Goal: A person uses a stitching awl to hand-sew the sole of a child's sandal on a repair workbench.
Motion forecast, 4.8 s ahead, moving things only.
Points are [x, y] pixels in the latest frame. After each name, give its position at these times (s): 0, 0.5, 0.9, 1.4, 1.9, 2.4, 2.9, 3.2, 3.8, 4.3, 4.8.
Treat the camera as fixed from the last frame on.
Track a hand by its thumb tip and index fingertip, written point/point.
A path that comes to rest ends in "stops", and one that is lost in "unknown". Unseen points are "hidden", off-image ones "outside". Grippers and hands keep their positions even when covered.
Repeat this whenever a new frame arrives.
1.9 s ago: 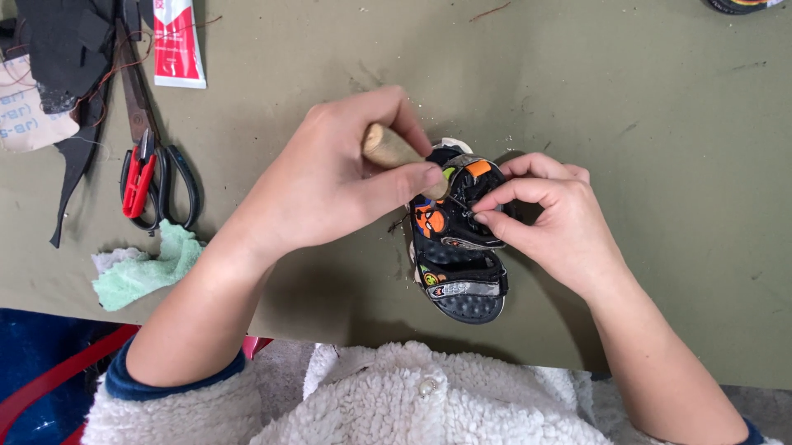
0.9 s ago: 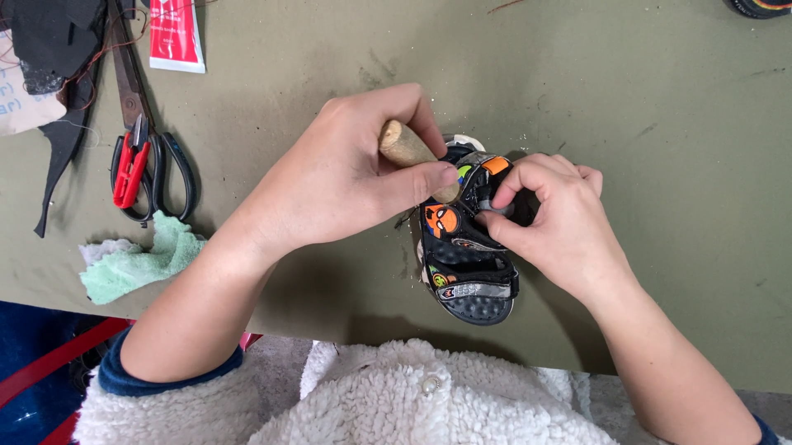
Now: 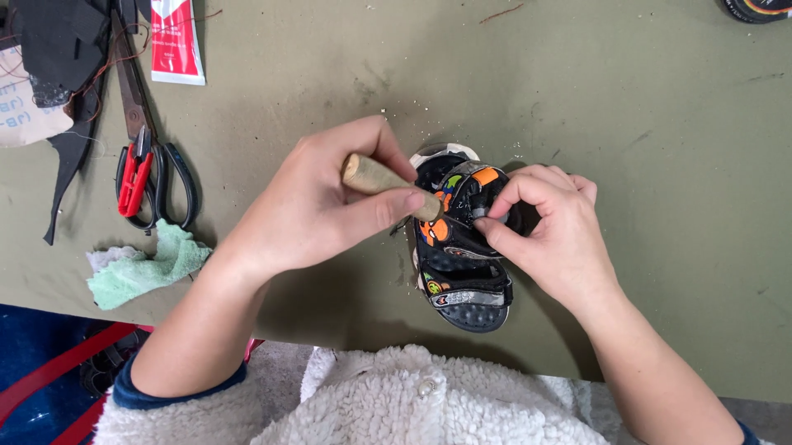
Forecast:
child's black sandal with camouflage sole: [459, 239] [459, 239] [456, 240] [457, 240] [458, 240] [471, 245] [462, 245] [451, 250] [405, 261] [412, 264] [423, 264]
wooden-handled stitching awl: [398, 192] [386, 220] [371, 236] [326, 277] [251, 319] [360, 235] [288, 281] [357, 265] [318, 245] [313, 242] [314, 235]
left hand: [423, 198]/[400, 191] [377, 236]/[370, 214] [356, 255]/[349, 235] [313, 308]/[300, 277] [278, 287]/[279, 310] [480, 226]/[458, 231] [334, 279]/[332, 291] [400, 194]/[402, 146] [336, 203]/[381, 158] [329, 178]/[377, 154] [354, 195]/[373, 169]
right hand: [480, 228]/[500, 226] [483, 227]/[499, 226] [479, 226]/[491, 221] [469, 228]/[479, 213] [492, 213]/[490, 217] [496, 209]/[492, 212] [528, 186]/[507, 156] [500, 210]/[481, 170] [494, 189]/[482, 153] [429, 238]/[419, 244] [430, 233]/[436, 239]

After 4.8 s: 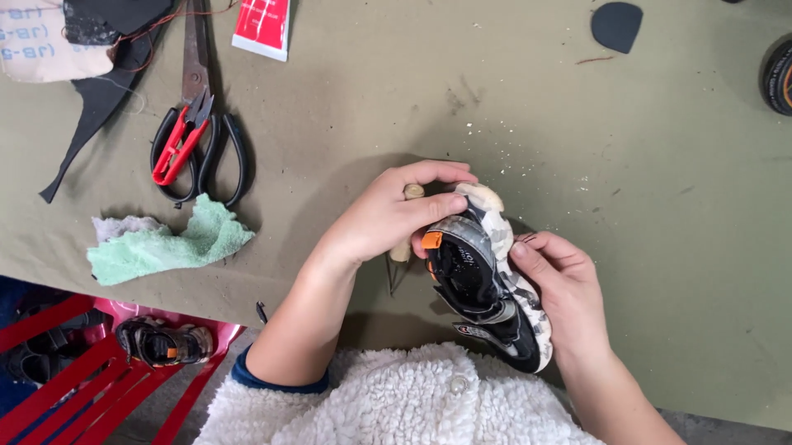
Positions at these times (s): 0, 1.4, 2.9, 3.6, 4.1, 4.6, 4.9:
child's black sandal with camouflage sole: [486, 276] [492, 273] [461, 280] [469, 279] [534, 237] [528, 254] [526, 250]
wooden-handled stitching awl: [403, 235] [419, 201] [412, 229] [408, 225] [418, 230] [477, 377] [553, 337]
dark stitching thread: [522, 239] [556, 236] [510, 287] hidden hidden hidden hidden
left hand: [462, 202]/[470, 179] [468, 207]/[469, 184] [424, 235]/[459, 225] [424, 213]/[460, 203] [431, 179]/[464, 147] [392, 403]/[441, 385] [558, 442]/[532, 403]
right hand: [511, 248]/[513, 253] [563, 235]/[562, 244] [548, 281]/[534, 284] [580, 321]/[572, 318] [575, 299]/[575, 248] [577, 310]/[567, 280] [576, 304]/[568, 280]

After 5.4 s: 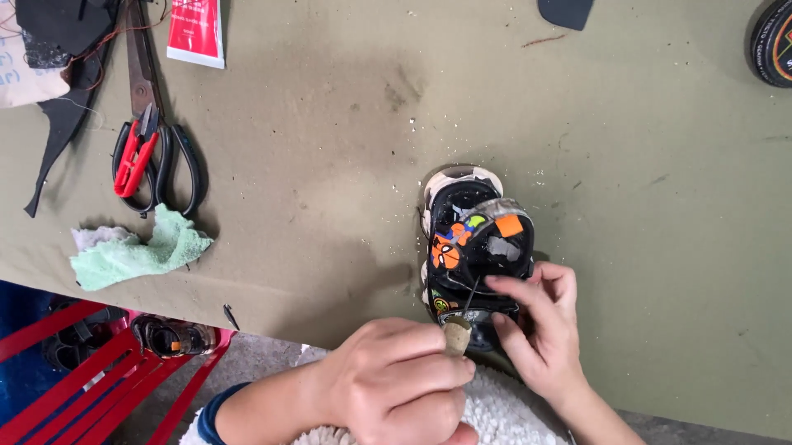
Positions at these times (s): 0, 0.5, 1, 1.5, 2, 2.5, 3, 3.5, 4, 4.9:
wooden-handled stitching awl: [455, 336] [450, 318] [447, 305] [447, 305] [413, 343] [436, 341] [451, 344] [463, 347] [471, 349] [488, 332]
left hand: [475, 438]/[427, 403] [451, 392]/[442, 369] [442, 348]/[433, 351] [441, 328]/[429, 344] [446, 360]/[439, 348] [475, 335]/[466, 337] [499, 326]/[482, 337] [512, 325]/[490, 337] [519, 330]/[495, 338] [537, 311]/[504, 321]
right hand: [498, 313]/[493, 283] [477, 320]/[493, 285] [475, 319]/[496, 283] [476, 318]/[494, 283] [475, 318]/[496, 291] [476, 321]/[495, 294] [480, 329]/[528, 308] [478, 323]/[500, 342] [479, 324]/[501, 341] [482, 330]/[500, 341]

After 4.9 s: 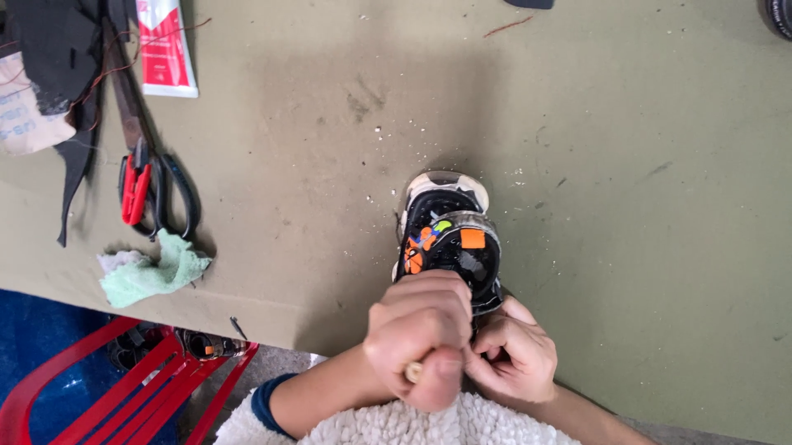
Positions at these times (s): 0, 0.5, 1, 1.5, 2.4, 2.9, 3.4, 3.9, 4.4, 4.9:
child's black sandal with camouflage sole: [448, 261] [451, 272] [401, 343] [401, 346] [386, 340] [385, 330] [387, 324] [391, 317] [397, 313] [404, 311]
wooden-handled stitching awl: [415, 370] [371, 358] [327, 330] [326, 321] [322, 324] [326, 314] [329, 310] [337, 307] [341, 309] [347, 305]
left hand: [453, 352]/[446, 352] [401, 339]/[416, 354] [223, 301]/[254, 345] [311, 338]/[305, 308] [291, 335]/[318, 306] [310, 314]/[316, 301] [323, 323]/[308, 308] [325, 320]/[318, 303] [326, 322]/[323, 304] [320, 315]/[341, 286]
right hand: [460, 346]/[482, 356] [460, 342]/[481, 357] [439, 409]/[429, 283] outside/[448, 309] [379, 436]/[422, 300] [378, 423]/[421, 289] [381, 402]/[420, 278] [389, 388]/[425, 266] [400, 378]/[427, 261] [495, 320]/[489, 282]

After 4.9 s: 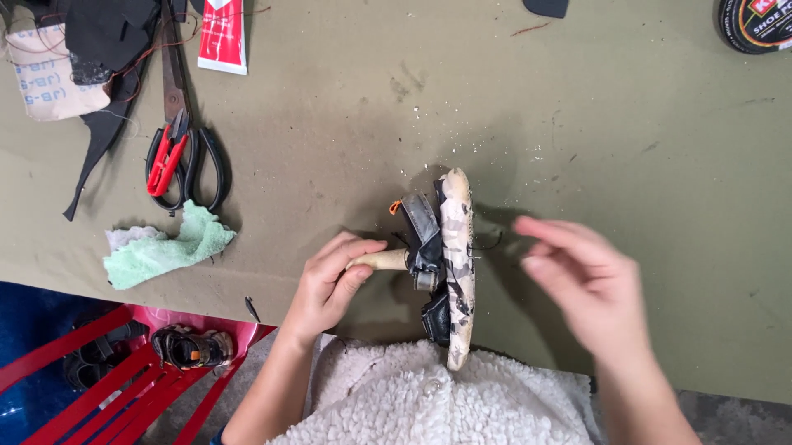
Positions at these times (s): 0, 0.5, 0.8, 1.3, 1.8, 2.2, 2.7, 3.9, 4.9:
dark stitching thread: [490, 245] [486, 263] [480, 270] [477, 254] stops
right hand: [530, 264]/[526, 227] [483, 273]/[485, 273] [483, 279]/[483, 276] [492, 255]/[497, 257] [480, 260]/[487, 260] [478, 263]/[500, 257] [481, 266]/[502, 252] [482, 265]/[503, 257] [477, 264]/[481, 256]

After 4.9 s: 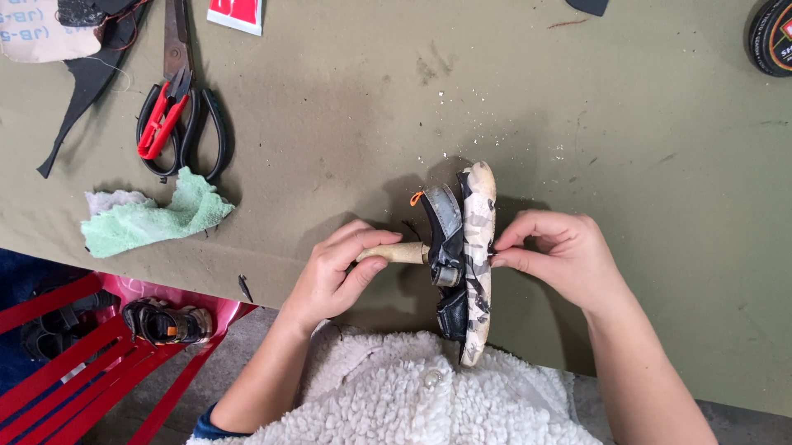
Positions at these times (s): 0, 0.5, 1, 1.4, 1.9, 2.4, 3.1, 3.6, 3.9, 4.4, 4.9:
child's black sandal with camouflage sole: [464, 261] [464, 261] [463, 261] [459, 264] [465, 263] [484, 278] [497, 304] [486, 308] [486, 311] [494, 312] [485, 308]
dark stitching thread: [494, 252] [493, 254] [491, 254] [489, 258] [495, 262] [520, 282] [527, 309] [518, 313] hidden hidden hidden
left hand: [383, 254]/[398, 237] [384, 256]/[396, 237] [383, 256]/[395, 237] [409, 273]/[407, 255] [431, 285]/[420, 277] [443, 301]/[440, 303] [445, 321]/[445, 326] [415, 327]/[420, 333] [405, 330]/[419, 337] [447, 333]/[443, 329] [436, 318]/[410, 329]
right hand: [493, 259]/[499, 252] [489, 263]/[495, 256] [492, 264]/[495, 256] [494, 264]/[494, 260] [495, 264]/[497, 259] [520, 282]/[522, 279] [529, 311]/[530, 305] [520, 313]/[521, 310] [533, 353]/[526, 306] [528, 351]/[531, 310] [514, 341]/[520, 299]

